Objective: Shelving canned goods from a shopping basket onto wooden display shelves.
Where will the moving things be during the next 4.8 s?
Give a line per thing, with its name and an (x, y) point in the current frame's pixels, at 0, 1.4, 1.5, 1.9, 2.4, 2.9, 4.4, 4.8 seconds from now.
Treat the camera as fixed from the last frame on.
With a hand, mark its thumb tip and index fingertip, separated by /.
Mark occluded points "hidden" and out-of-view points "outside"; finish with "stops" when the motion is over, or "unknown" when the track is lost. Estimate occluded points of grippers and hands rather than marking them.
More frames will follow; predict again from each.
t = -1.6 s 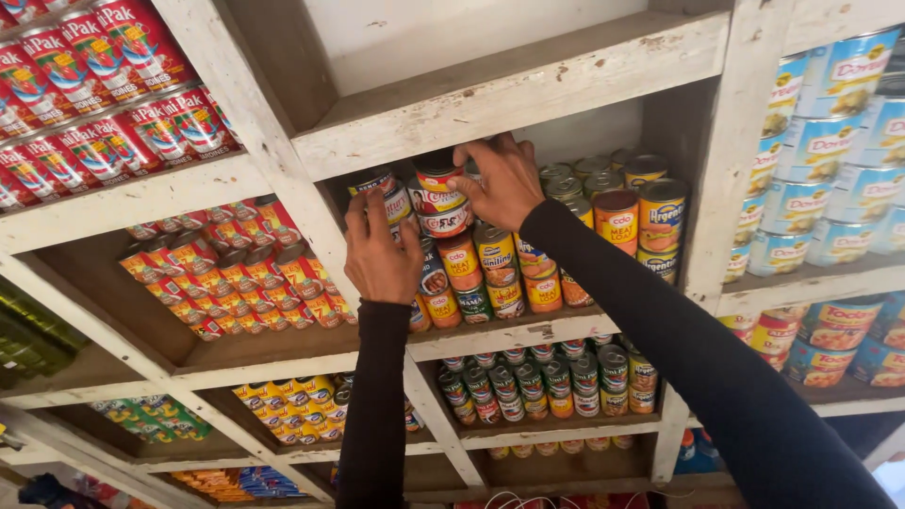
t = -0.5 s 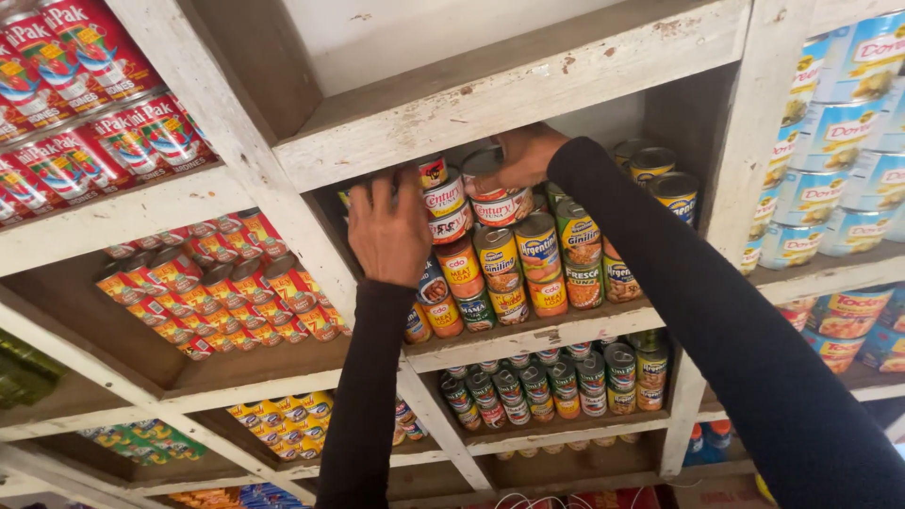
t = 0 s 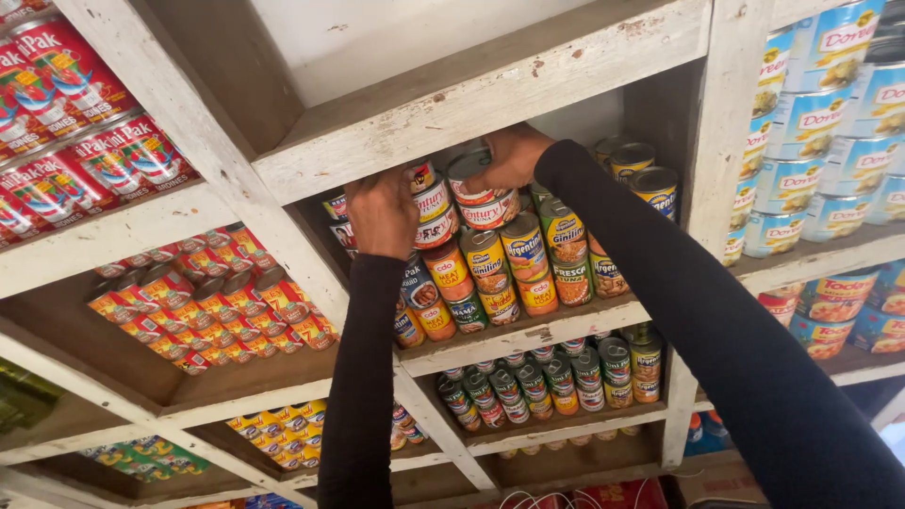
white Century tuna can marked 55: (475, 178) (499, 203) stops
left hand: (406, 175)/(403, 159) (449, 208)/(424, 178) (487, 244)/(464, 211) (741, 506)/(739, 476) outside outside outside outside
right hand: (470, 191)/(461, 149) (558, 218)/(546, 163) (646, 266)/(634, 222) outside outside outside outside outside

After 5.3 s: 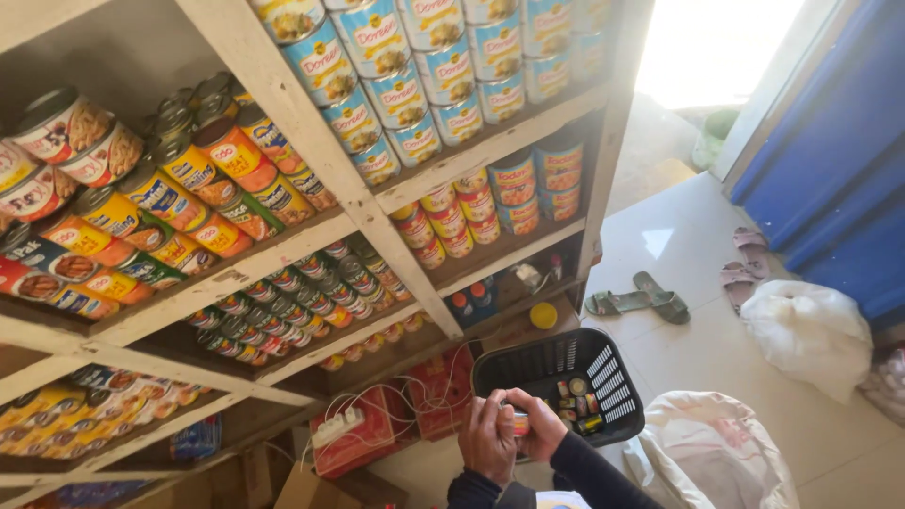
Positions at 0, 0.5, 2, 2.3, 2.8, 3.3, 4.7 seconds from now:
small flat red and yellow can: (513, 421) (512, 399) (178, 306) (128, 282) (67, 245) outside (4, 119)
left hand: (509, 406)/(502, 391) (482, 381)/(502, 372) (199, 336)/(126, 303) (143, 315)/(70, 280) (85, 275)/outside outside outside
right hand: (513, 389)/(502, 395) (511, 377)/(499, 381) (207, 308)/(192, 277) (158, 268)/(143, 250) (87, 271)/(63, 215) outside outside/(18, 97)

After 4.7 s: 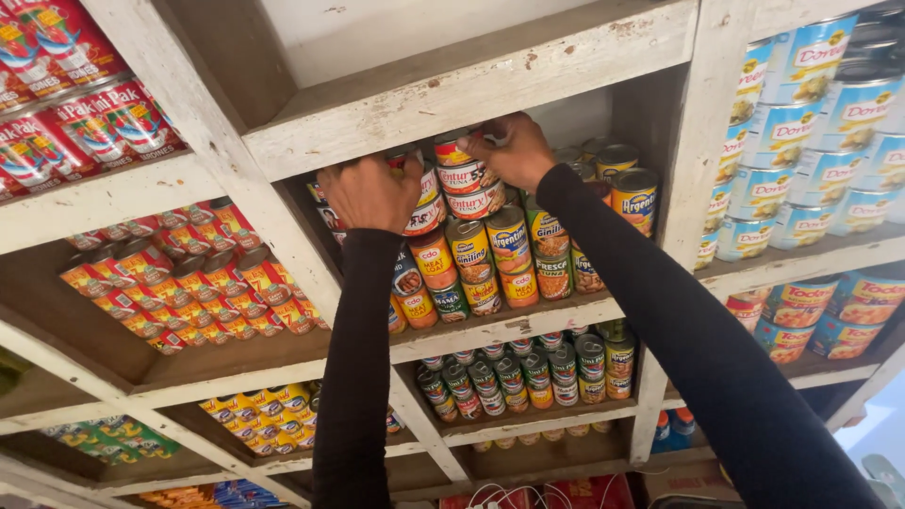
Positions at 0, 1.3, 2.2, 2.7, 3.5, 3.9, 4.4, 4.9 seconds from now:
left hand: (411, 159)/(382, 163) (632, 399)/(622, 370) (530, 220)/(536, 190) (545, 174)/(553, 160) (542, 159)/(538, 140) (542, 166)/(538, 145) (536, 159)/(529, 125) (539, 151)/(528, 110)
right hand: (460, 144)/(467, 136) (660, 488)/(652, 471) unknown

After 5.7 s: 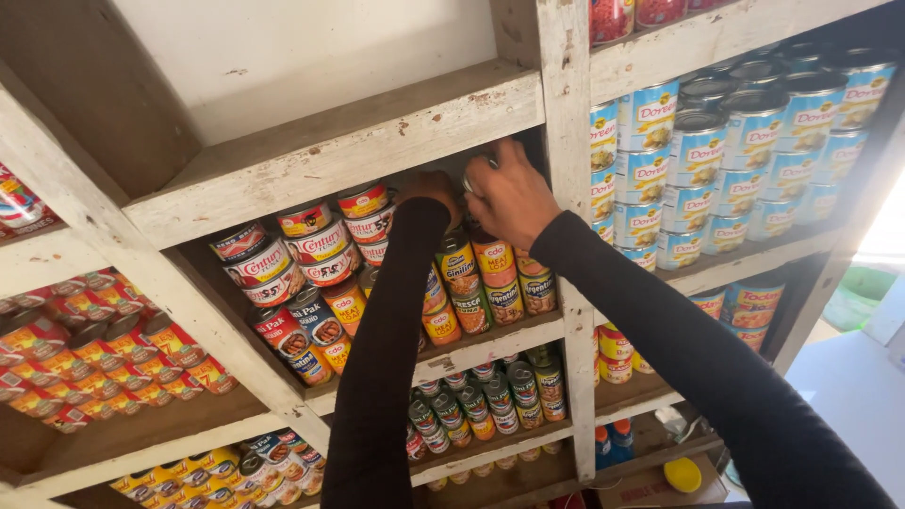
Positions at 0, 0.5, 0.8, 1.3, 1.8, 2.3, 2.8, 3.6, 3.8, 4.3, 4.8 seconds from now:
slim can with silver lid: (478, 180) (502, 172) (504, 173) (507, 168) (503, 167) (464, 174) (446, 182) (444, 183) (444, 183) (452, 186) (467, 209)
left hand: (461, 206)/(443, 186) (469, 214)/(445, 188) (480, 203)/(449, 168) (493, 202)/(470, 181) (497, 204)/(470, 187) (460, 197)/(436, 152) (440, 205)/(432, 194) (430, 205)/(428, 195) (435, 208)/(429, 193) (455, 208)/(447, 180) (451, 218)/(441, 208)
right hand: (472, 200)/(482, 186) (493, 199)/(501, 181) (496, 198)/(505, 182) (498, 194)/(504, 175) (495, 191)/(503, 177) (463, 194)/(476, 182) (444, 197)/(449, 186) (441, 197)/(432, 174) (442, 199)/(434, 179) (447, 190)/(440, 167) (480, 207)/(467, 199)

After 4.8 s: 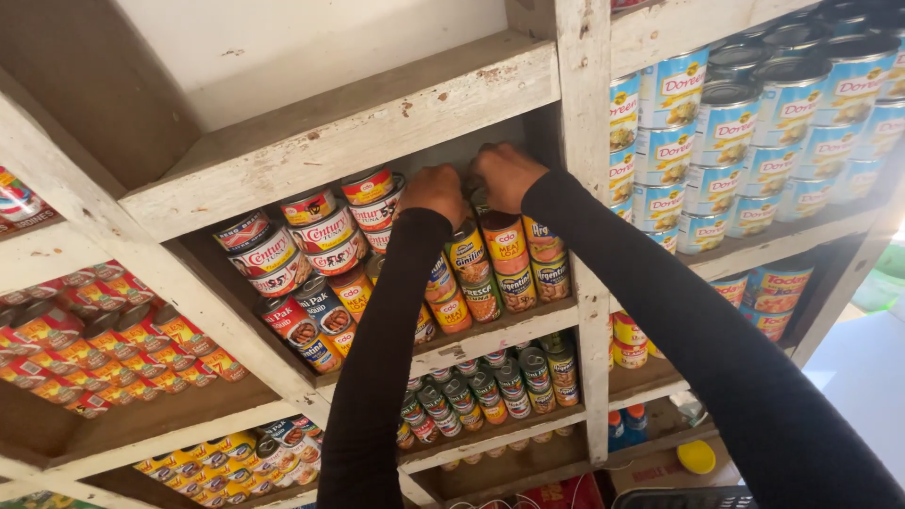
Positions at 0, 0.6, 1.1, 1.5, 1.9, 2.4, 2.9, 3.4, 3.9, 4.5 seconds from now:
left hand: (461, 200)/(450, 189) (451, 175)/(448, 164) (478, 165)/(474, 156) (466, 194)/(461, 180) (425, 275)/(422, 254) (420, 288)/(417, 264) (421, 313)/(416, 284) (434, 321)/(429, 289) (449, 302)/(443, 266) (489, 194)/(482, 163)
right hand: (492, 187)/(478, 179) (501, 188)/(502, 185) (509, 193)/(506, 185) (512, 192)/(506, 188) (510, 192)/(502, 186) (510, 197)/(505, 187) (511, 181)/(503, 170) (514, 193)/(501, 176) (514, 191)/(503, 177) (513, 182)/(509, 173)

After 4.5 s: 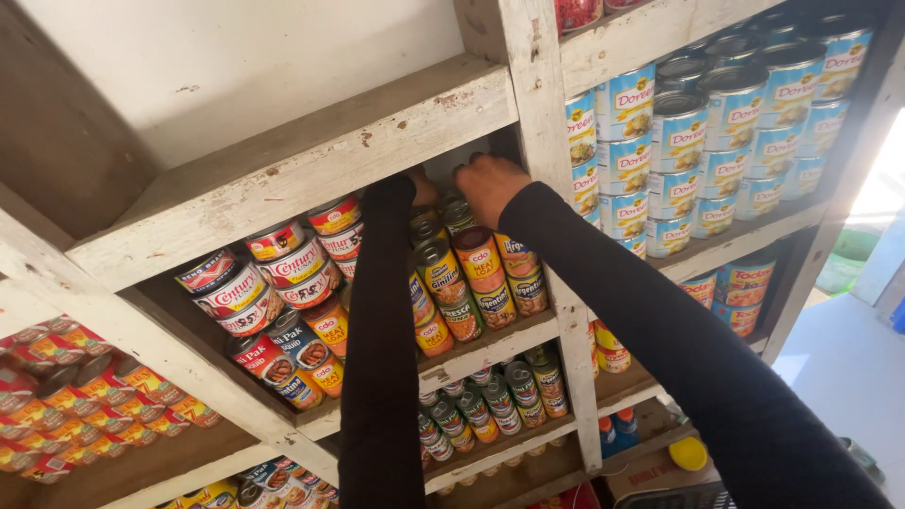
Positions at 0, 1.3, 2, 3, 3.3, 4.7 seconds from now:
left hand: (453, 208)/(444, 178) (478, 214)/(457, 195) (470, 219)/(466, 205) (482, 241)/(479, 241) (508, 236)/(509, 233) outside
right hand: (476, 195)/(471, 187) (476, 189)/(478, 188) (495, 261)/(496, 251) (510, 318)/(519, 280) (521, 323)/(535, 278) outside

